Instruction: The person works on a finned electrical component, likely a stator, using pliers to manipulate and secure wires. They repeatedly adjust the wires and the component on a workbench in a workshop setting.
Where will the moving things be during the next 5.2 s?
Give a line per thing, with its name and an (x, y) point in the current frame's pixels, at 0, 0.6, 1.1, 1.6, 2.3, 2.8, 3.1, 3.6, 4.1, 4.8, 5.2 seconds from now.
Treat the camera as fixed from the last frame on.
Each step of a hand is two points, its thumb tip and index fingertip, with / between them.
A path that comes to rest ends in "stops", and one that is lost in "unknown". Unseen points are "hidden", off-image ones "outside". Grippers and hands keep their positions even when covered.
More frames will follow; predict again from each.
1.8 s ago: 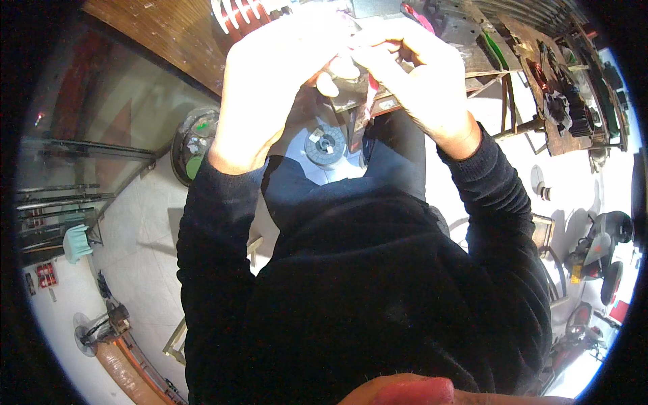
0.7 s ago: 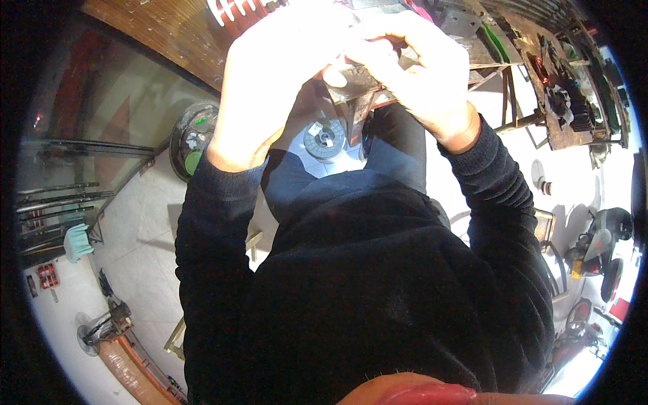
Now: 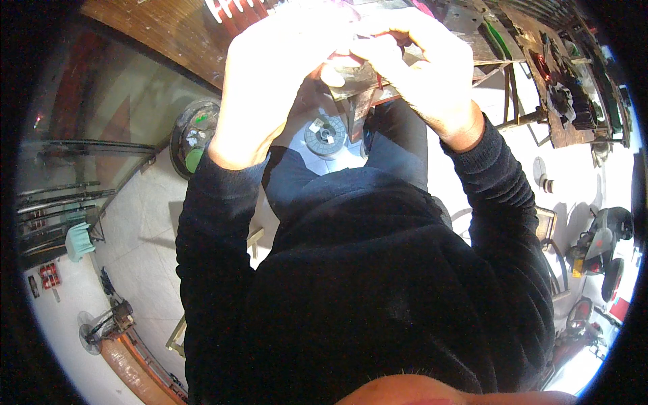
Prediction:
pink tying strip: hidden hidden (369, 95) (360, 100) (337, 104) (339, 108) (380, 105) (378, 114) (381, 125) (390, 129) (391, 134)
left hand: (322, 43)/(326, 17) (302, 32)/(309, 13) (327, 49)/(335, 30) (330, 45)/(330, 27) (342, 62)/(331, 48) (339, 55)/(332, 45) (338, 47)/(335, 28) (337, 51)/(336, 11) (357, 62)/(363, 28) (346, 70)/(353, 47) (371, 83)/(393, 49)
right hand: (365, 41)/(359, 19) (364, 53)/(369, 28) (361, 52)/(360, 31) (363, 45)/(348, 25) (359, 49)/(353, 39) (365, 48)/(346, 22) (371, 46)/(349, 20) (364, 55)/(343, 32) (363, 64)/(338, 38) (388, 61)/(347, 57) (381, 69)/(325, 47)

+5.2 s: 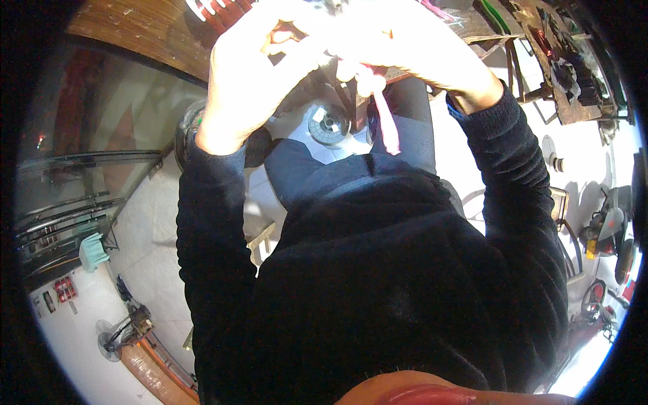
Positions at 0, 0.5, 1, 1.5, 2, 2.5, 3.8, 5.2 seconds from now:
pink tying strip: (384, 108) (342, 105) (342, 108) (341, 104) (338, 92) (288, 101) hidden hidden
left hand: (355, 56)/(375, 19) (313, 47)/(316, 32) (311, 49)/(320, 26) (308, 49)/(317, 26) (315, 34)/(322, 18) (255, 56)/(265, 59) (274, 80)/(266, 65) (227, 12)/(228, 7)
right hand: (366, 43)/(308, 29) (366, 45)/(307, 6) (367, 39)/(324, 10) (357, 39)/(311, 2) (359, 38)/(318, 1) unknown

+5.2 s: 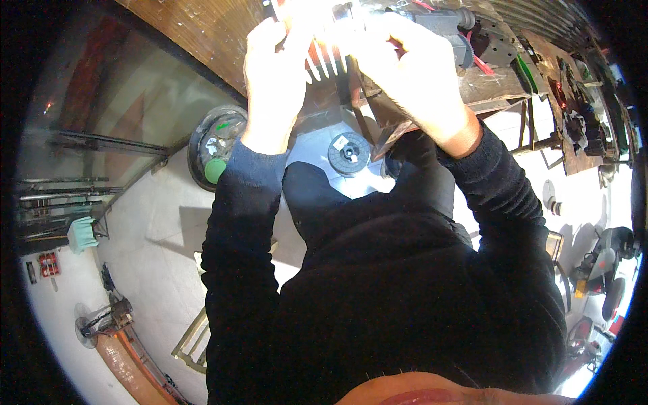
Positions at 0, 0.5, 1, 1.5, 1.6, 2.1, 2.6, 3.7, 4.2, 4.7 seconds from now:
left hand: (306, 29)/(303, 22) (303, 39)/(293, 24) (295, 40)/(293, 30) (306, 42)/(316, 33) (310, 43)/(317, 33) (323, 38)/(324, 27) (321, 38)/(322, 25) (331, 23)/outside (309, 34)/(304, 23) (311, 49)/(308, 26)
right hand: (358, 52)/(369, 46) (333, 48)/(335, 32) (340, 36)/(329, 19) (343, 48)/(342, 29) (345, 48)/(346, 31) (357, 28)/(340, 3) (341, 29)/(326, 9) (368, 39)/(356, 8) unknown

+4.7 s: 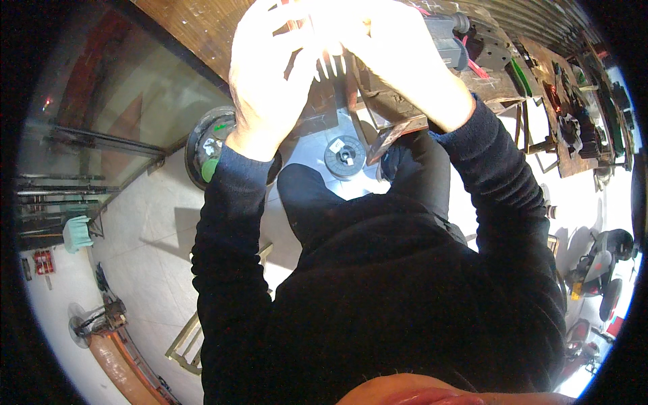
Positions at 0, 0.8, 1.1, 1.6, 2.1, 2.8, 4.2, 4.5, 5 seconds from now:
left hand: (312, 49)/(311, 27) (322, 21)/outside (322, 16)/outside (330, 10)/outside (339, 6)/outside (348, 2)/outside (362, 1)/outside (366, 0)/outside outside

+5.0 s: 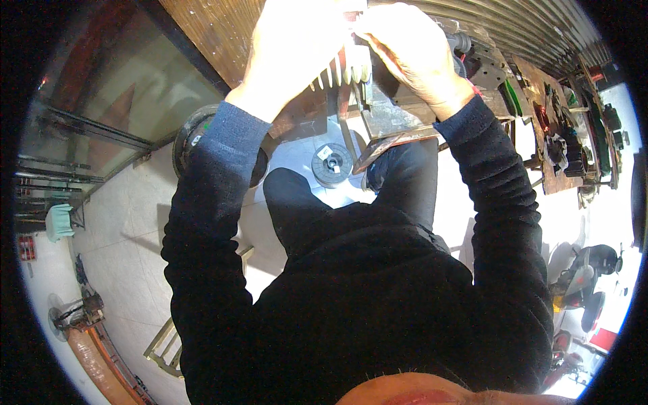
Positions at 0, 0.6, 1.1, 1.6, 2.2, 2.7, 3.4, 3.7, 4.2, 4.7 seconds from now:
green-handled pliers: (509, 95) (509, 95) (509, 95) (509, 95) (525, 86) (428, 111) (385, 92) (385, 93) (381, 88) (414, 144)
finned coil former with copper windings: (338, 61) (338, 61) (335, 39) (337, 25) (332, 51) stops
left hand: (371, 12)/outside (320, 7)/outside (312, 13)/outside (315, 21)/outside (348, 106)/(347, 94) (343, 93)/(349, 91) (337, 107)/(343, 99) (335, 105)/(342, 101) (327, 96)/(330, 94) (360, 163)/(374, 150)
right hand: (367, 33)/(355, 18) (373, 41)/(363, 34) (368, 19)/(363, 4) (524, 64)/(528, 64) (531, 92)/(529, 90) (446, 142)/(444, 126) (404, 115)/(396, 109) (399, 118)/(393, 112) (396, 126)/(391, 97) (441, 159)/(433, 132)

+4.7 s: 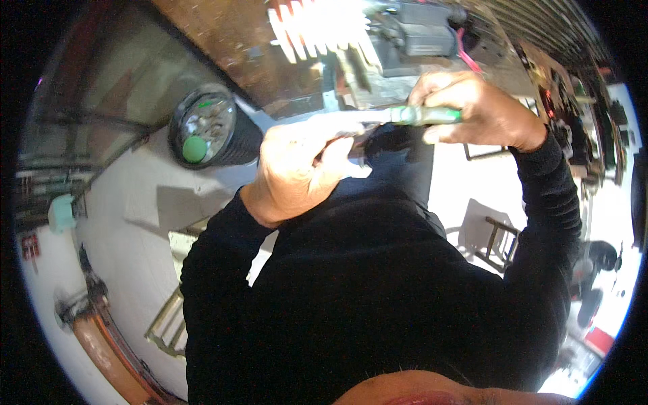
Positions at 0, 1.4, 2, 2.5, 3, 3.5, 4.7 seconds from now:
green-handled pliers: (400, 115) (519, 81) (519, 81) (519, 81) (519, 81) (519, 81) hidden
short thin wire piece: hidden (433, 107) (446, 106) (439, 80) (420, 92) hidden hidden
bunch of pink strips: (465, 51) (465, 51) (465, 51) (465, 51) (465, 51) (471, 44) (458, 30)
left hand: (336, 136)/(350, 121) (432, 112)/(429, 108) (437, 110)/(433, 112) (433, 100)/(432, 100) (402, 134)/(402, 123) (330, 152)/(326, 138) (315, 159)/(314, 145)
right hand: (431, 133)/(422, 104) (451, 116)/(449, 103) (462, 87)/(464, 80) (453, 80)/(453, 75) (438, 33)/(435, 23) (449, 13)/(440, 4) outside

